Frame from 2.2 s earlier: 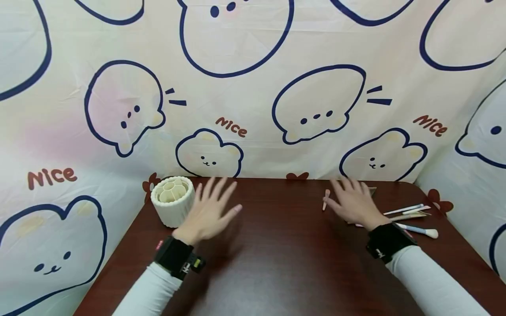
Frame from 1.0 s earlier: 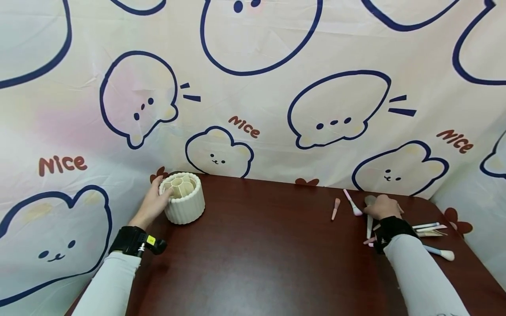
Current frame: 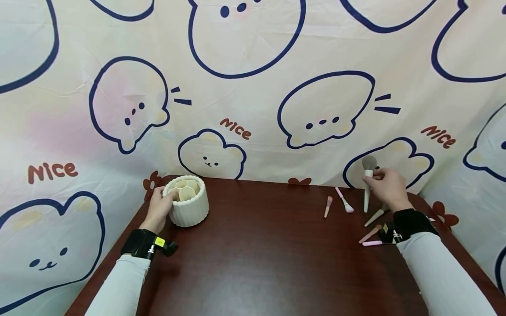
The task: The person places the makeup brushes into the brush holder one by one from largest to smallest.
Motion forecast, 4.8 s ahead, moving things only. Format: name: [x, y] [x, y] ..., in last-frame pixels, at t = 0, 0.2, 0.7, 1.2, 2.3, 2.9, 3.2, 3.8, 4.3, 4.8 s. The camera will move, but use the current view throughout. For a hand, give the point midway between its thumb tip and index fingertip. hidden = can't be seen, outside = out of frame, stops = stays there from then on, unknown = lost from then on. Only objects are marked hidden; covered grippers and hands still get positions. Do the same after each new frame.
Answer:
cream ribbed brush holder: [187, 201] [200, 202] [234, 211] [264, 225] [274, 232] stops
large gray powder brush: [368, 183] [365, 174] [346, 161] [301, 165] [272, 193] [270, 198] stops
left hand: [180, 190] [194, 189] [231, 194] [263, 203] [275, 207] stops
right hand: [375, 177] [372, 170] [355, 155] [307, 161] [278, 191] [275, 196] [275, 199] [281, 194] [338, 179] [388, 187]

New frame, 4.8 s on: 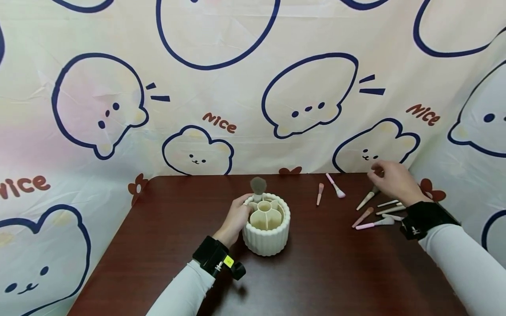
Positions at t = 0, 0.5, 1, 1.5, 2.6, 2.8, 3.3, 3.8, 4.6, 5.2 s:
olive angled contour brush: [368, 197] [370, 196] [369, 196] [364, 200] [355, 190] [349, 185] [336, 175] [327, 173] [302, 175] [281, 175]
right hand: [377, 172] [392, 189] [382, 197] [374, 202] [361, 189] [355, 182] [341, 171] [330, 167] [308, 167] [286, 171]

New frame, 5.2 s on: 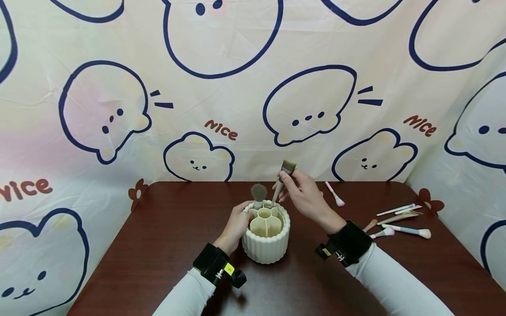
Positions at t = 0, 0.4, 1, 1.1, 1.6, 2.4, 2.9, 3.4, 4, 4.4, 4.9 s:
olive angled contour brush: [281, 182] [281, 186] [280, 190] [280, 190] [274, 196] [271, 199] stops
right hand: [287, 177] [284, 180] [282, 190] [282, 191] [282, 201] [280, 201] [329, 185] [392, 195] [423, 210] [423, 212] [413, 213]

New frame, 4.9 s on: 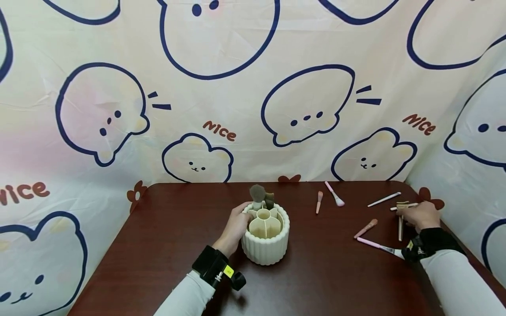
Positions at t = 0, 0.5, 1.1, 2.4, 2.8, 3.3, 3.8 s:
gold flat wide brush: [401, 219] [398, 207] [376, 189] [286, 182] [281, 185] [280, 188] [276, 196]
right hand: [413, 213] [410, 198] [384, 177] [298, 173] [292, 178] [289, 182] [285, 194]

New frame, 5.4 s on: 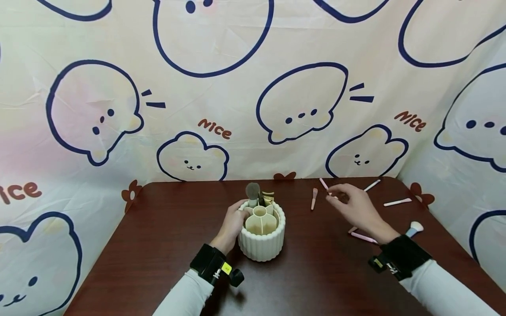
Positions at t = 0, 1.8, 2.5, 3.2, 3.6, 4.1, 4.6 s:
blue brush with white bristles: [411, 232] [411, 225] [371, 198] [325, 194] [307, 186] [287, 193] [278, 205]
right hand: [336, 195] [420, 226] [378, 198] [332, 192] [313, 187] [294, 193] [284, 206]

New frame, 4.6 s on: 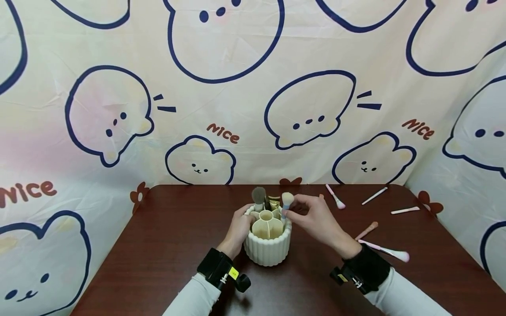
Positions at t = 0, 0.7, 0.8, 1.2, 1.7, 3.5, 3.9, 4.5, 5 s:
long pink and white brush: [384, 249] [384, 249] [384, 249] [384, 249] hidden hidden [381, 240] [355, 219] [339, 206]
right hand: [291, 210] [291, 220] [291, 221] [291, 221] [317, 210] unknown

